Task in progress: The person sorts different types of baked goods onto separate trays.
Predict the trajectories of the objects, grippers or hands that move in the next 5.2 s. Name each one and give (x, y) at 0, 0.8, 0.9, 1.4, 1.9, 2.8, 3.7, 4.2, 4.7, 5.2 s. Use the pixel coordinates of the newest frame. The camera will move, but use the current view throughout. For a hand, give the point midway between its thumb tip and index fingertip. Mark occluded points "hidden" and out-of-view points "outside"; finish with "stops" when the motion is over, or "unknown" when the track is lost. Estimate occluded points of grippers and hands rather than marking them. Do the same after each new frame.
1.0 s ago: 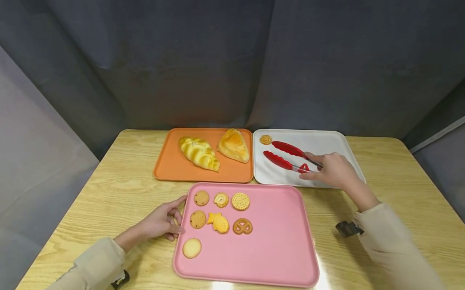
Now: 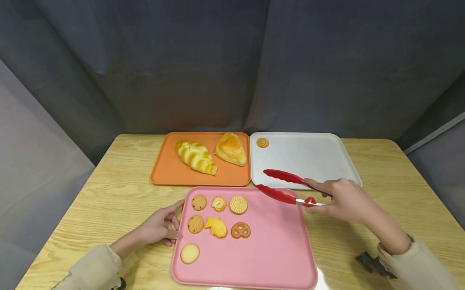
red kitchen tongs: (300, 191) (296, 205) (295, 206) (286, 209) (279, 210) (276, 207) (289, 191) (293, 178) (294, 168) (292, 164)
round dotted cracker: (238, 205) (238, 205) (238, 205) (238, 205) (238, 205) (241, 201) (253, 183) (259, 169) (262, 159) (264, 156)
right hand: (308, 194) (306, 209) (305, 210) (294, 211) (286, 214) (285, 210) (297, 194) (301, 182) (302, 172) (300, 167)

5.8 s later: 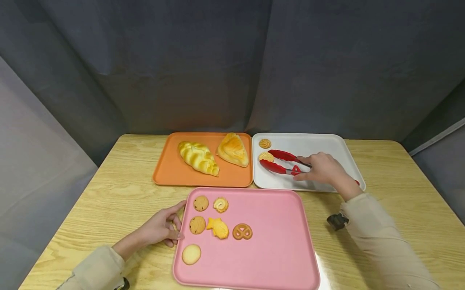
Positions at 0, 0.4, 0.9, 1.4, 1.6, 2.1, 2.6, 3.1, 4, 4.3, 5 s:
red kitchen tongs: (293, 165) (295, 165) (299, 167) (302, 173) (302, 178) (305, 188) (305, 202) (302, 216) (288, 230) (284, 230) (281, 230)
right hand: (301, 168) (303, 167) (307, 171) (311, 177) (311, 181) (313, 192) (315, 206) (311, 219) (295, 232) (290, 232) (288, 232)

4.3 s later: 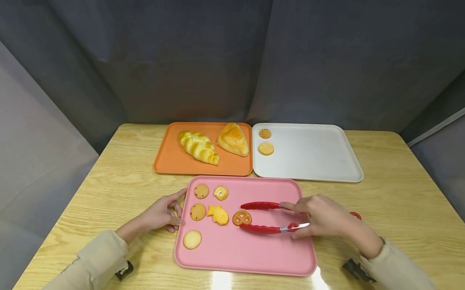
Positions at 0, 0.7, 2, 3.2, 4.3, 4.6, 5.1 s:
red kitchen tongs: (283, 217) (280, 218) (292, 198) (302, 171) (302, 172) (302, 177) (298, 184)
brown pretzel-shaped cookie: (242, 218) (241, 218) (255, 194) (268, 166) stops
right hand: (289, 220) (287, 220) (302, 201) (311, 174) (310, 175) (310, 181) (307, 189)

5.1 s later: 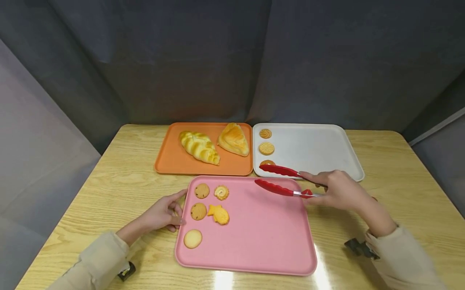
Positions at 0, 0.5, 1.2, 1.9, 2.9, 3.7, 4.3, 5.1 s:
red kitchen tongs: (298, 184) (291, 193) (277, 207) (262, 213) (257, 212) (264, 207) (276, 197) (290, 186)
yellow fish-shaped cookie: (219, 214) (219, 214) (219, 214) (219, 214) (219, 214) (225, 207) (237, 193) (252, 177)
right hand: (307, 188) (301, 196) (287, 209) (270, 214) (265, 215) (273, 210) (284, 201) (298, 190)

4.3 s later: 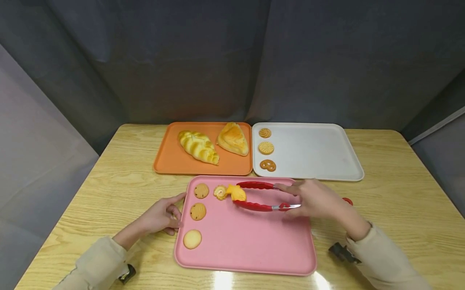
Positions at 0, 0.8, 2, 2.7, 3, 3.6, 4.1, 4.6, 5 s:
red kitchen tongs: (275, 197) (290, 186) (305, 168) (307, 157) (309, 152) (308, 145) (307, 144) (309, 149) (308, 157)
yellow fish-shaped cookie: (236, 193) (251, 177) (270, 156) (277, 142) (280, 136) (284, 131) stops
right hand: (284, 201) (298, 189) (312, 172) (316, 161) (318, 156) (317, 148) (316, 148) (318, 153) (315, 160)

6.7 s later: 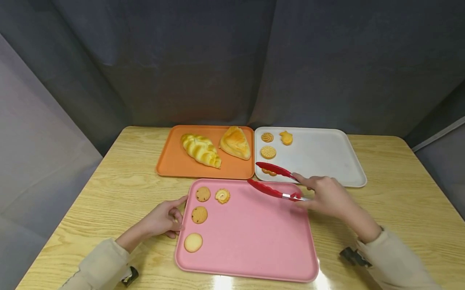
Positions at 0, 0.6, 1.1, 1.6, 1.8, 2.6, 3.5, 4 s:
red kitchen tongs: (289, 185) (278, 191) (268, 193) (259, 197) (256, 197) (255, 196) (265, 189) (279, 179)
yellow cookie with white swirl: (222, 196) (222, 196) (222, 196) (222, 196) (222, 196) (223, 194) (232, 183) (247, 172)
right hand: (297, 189) (286, 194) (277, 197) (266, 199) (263, 198) (262, 199) (273, 191) (287, 183)

